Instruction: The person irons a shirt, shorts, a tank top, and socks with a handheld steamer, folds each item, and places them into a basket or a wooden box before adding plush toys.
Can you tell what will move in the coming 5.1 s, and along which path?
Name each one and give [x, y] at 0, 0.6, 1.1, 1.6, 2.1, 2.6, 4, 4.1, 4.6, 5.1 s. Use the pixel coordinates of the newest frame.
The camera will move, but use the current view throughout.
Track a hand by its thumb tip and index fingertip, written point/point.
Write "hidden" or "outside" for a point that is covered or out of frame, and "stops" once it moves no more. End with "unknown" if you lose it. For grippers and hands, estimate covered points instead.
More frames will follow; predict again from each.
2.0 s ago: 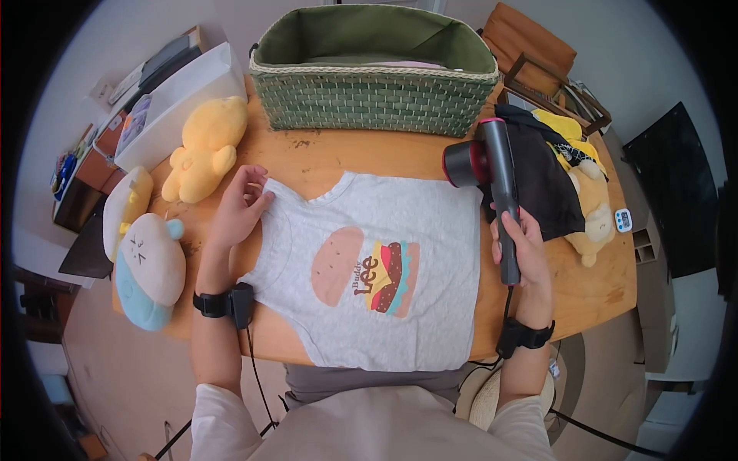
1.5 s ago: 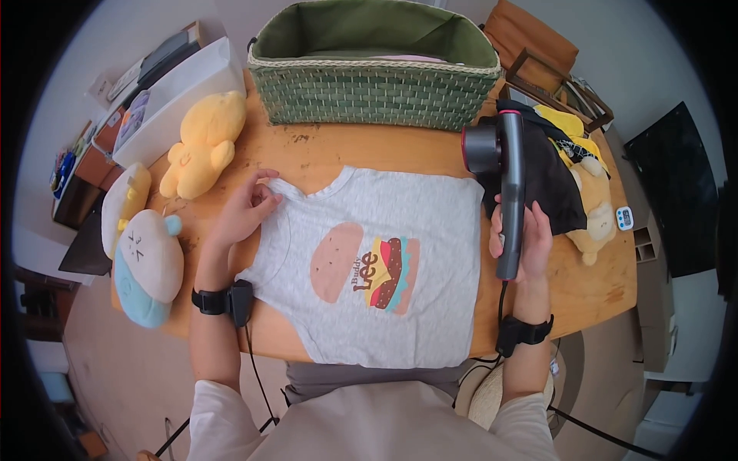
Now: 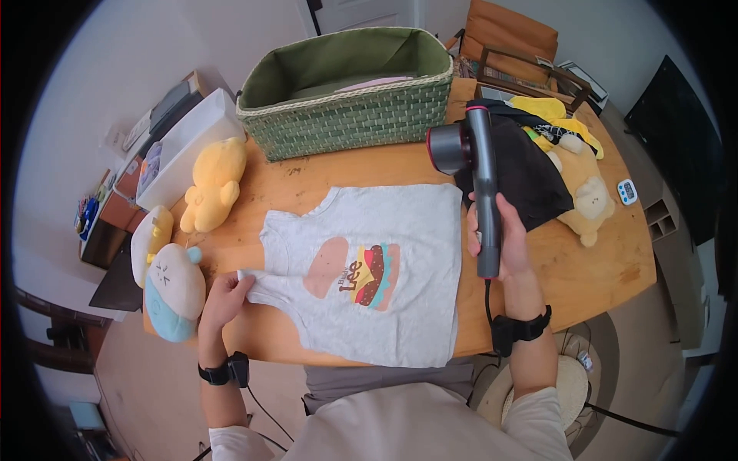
gray tank top with burger print: [363, 273] [363, 271] [365, 273] [361, 276] [361, 275] [357, 274] [385, 295] [384, 291] [395, 297] [391, 296]
gray and red handheld steamer: [481, 175] [487, 182] [547, 236] stops
left hand: [251, 280]/[256, 288] [266, 287]/[259, 288] [268, 288]/[259, 285] [267, 289]/[258, 286] [256, 301]/[245, 293] [265, 332]/[264, 315] [315, 294]/[319, 274] [331, 285]/[339, 266] [318, 280]/[317, 258] [294, 311]/[281, 305]
right hand: [501, 193]/[473, 197] [477, 214]/[478, 205] [543, 276]/[538, 259] [534, 254]/[546, 261] [443, 358]/[440, 327] [452, 351]/[443, 341] [472, 302]/[483, 283] [470, 303]/[479, 285] [483, 336]/[490, 324] [492, 338]/[488, 327]

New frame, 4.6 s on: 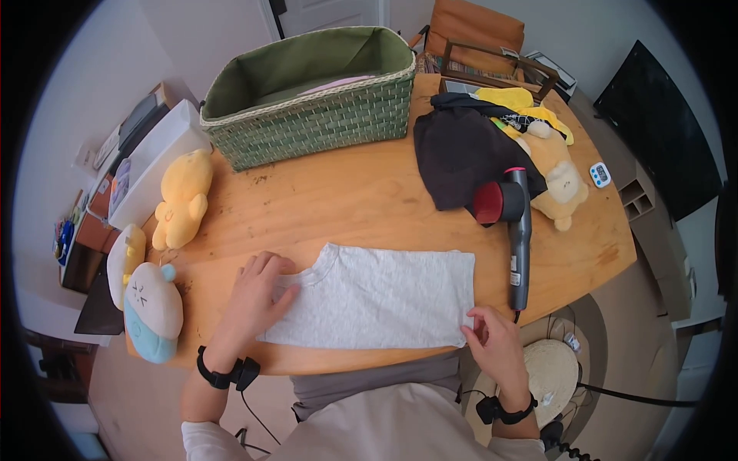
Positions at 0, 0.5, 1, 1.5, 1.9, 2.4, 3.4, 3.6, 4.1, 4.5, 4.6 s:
gray tank top with burger print: [371, 300] [367, 299] [355, 308] [352, 308] [345, 307] [354, 284] [349, 279] [346, 276] [342, 290] [343, 294] [343, 303]
left hand: [292, 289]/[288, 266] [271, 322]/[258, 317] [247, 323]/[243, 326] [247, 324]/[245, 325] [239, 299]/[238, 298] [288, 224]/[283, 219] [343, 378]/[329, 378] [333, 379]/[316, 380] [310, 395]/[321, 382] [311, 377]/[323, 362] [310, 379]/[319, 367]
right hand: [465, 330]/[471, 318] [474, 331]/[469, 322] [473, 319]/[473, 307] [446, 278]/[451, 260] [443, 343]/[430, 325] [393, 380]/[386, 358] [422, 355]/[411, 337] [427, 346]/[419, 333] [412, 365]/[397, 346] [398, 360]/[391, 351] [401, 362]/[395, 352]

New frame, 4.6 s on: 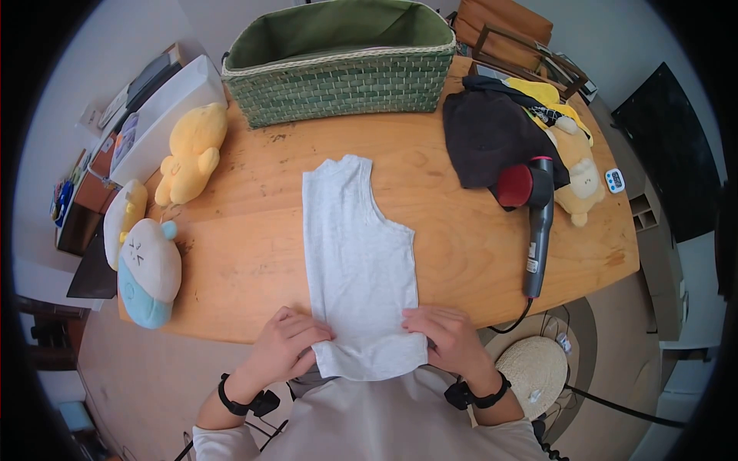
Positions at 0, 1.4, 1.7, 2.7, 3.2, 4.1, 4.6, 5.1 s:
gray tank top with burger print: [360, 272] [366, 339] [366, 323] [367, 310] [359, 304] [360, 304] [378, 308] [466, 118]
green woven basket: [339, 62] [339, 62] [339, 62] [339, 62] [339, 62] [337, 100] [338, 98] [324, 98]
left hand: [317, 353]/[328, 339] [316, 352]/[322, 339] [334, 346]/[343, 317] [351, 305]/[354, 279] [335, 87]/[327, 61] [353, 145]/[312, 139] [347, 180]/[306, 172] [334, 176]/[305, 165]
right hand: [414, 340]/[411, 329] [408, 333]/[414, 318] [399, 337]/[398, 301] [400, 308]/[411, 271] [395, 310]/[402, 276] [394, 303]/[406, 288] [394, 311]/[391, 282] [441, 86]/[431, 35]

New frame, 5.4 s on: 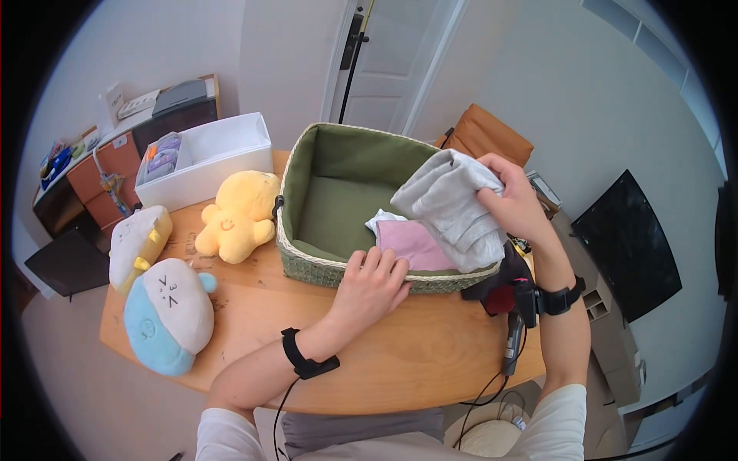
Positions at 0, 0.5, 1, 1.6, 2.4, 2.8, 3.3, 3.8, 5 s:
gray tank top with burger print: [453, 207] [439, 217] [410, 228] [410, 189] stops
green woven basket: [381, 211] [383, 209] [382, 212] [383, 210] [374, 182] [382, 186] stops
left hand: [407, 283]/[394, 272] [403, 279]/[393, 268] [398, 275]/[393, 262] [406, 276]/[402, 264] [409, 303]/[395, 300] [410, 312]/[387, 315] [389, 332]/[359, 332] [372, 321]/[356, 324] [370, 332]/[365, 333]
right hand: [477, 191]/[470, 175] [441, 189]/[434, 190] [424, 277]/[415, 246] [408, 267]/[417, 252] [400, 234]/[409, 208] [456, 268]/[459, 288] [432, 270]/[424, 292] [419, 291]/[417, 307] [385, 310]/[387, 320]

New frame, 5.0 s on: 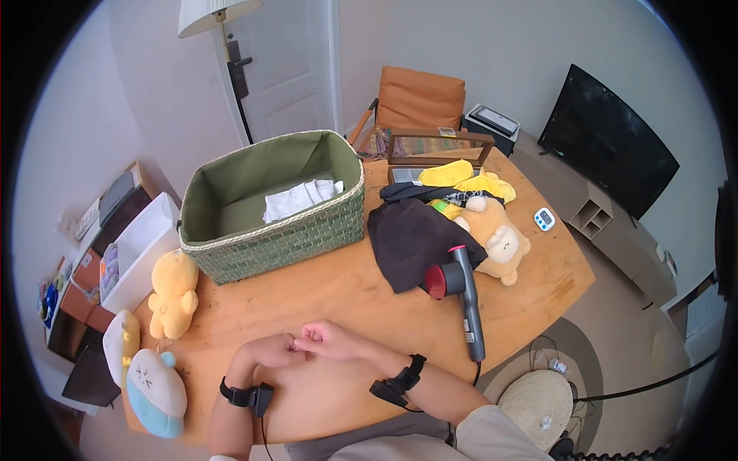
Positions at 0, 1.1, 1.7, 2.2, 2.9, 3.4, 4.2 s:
left hand: [305, 358]/[306, 359] [303, 356]/[290, 363] [302, 353]/[288, 361] [294, 360]/[268, 358] [283, 343]/[263, 346] [291, 365]/[281, 367] [300, 352]/[299, 353]
right hand: [294, 341]/[305, 348] [297, 338]/[315, 341] [299, 336]/[318, 343] [299, 347]/[318, 350] [297, 332]/[321, 331] [292, 332]/[318, 332] [278, 341]/[303, 346]

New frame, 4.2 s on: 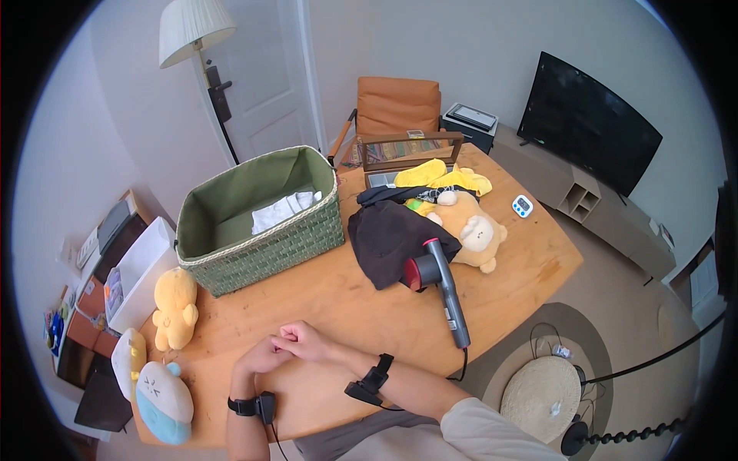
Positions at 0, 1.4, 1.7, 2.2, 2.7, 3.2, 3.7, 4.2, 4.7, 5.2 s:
black shorts: [392, 240] [392, 240] [394, 242] [391, 224] [198, 366] [327, 365] [356, 356] [302, 354] [310, 355] [302, 347]
left hand: [294, 352]/[293, 353] [318, 333]/[312, 335] [376, 266]/[359, 277] [369, 191]/[380, 197] [234, 348]/[245, 322] [336, 402]/[330, 385] [309, 401]/[300, 393] [264, 379]/[260, 371] [284, 373]/[280, 358] [274, 300]/[262, 299]
right hand: [271, 340]/[294, 344] [313, 337]/[339, 336] [438, 299]/[455, 286] [440, 309]/[456, 285] [442, 309]/[459, 288] [376, 368]/[373, 359] [407, 368]/[413, 354] [422, 362]/[432, 352] [364, 386]/[350, 353] [367, 373]/[361, 350]

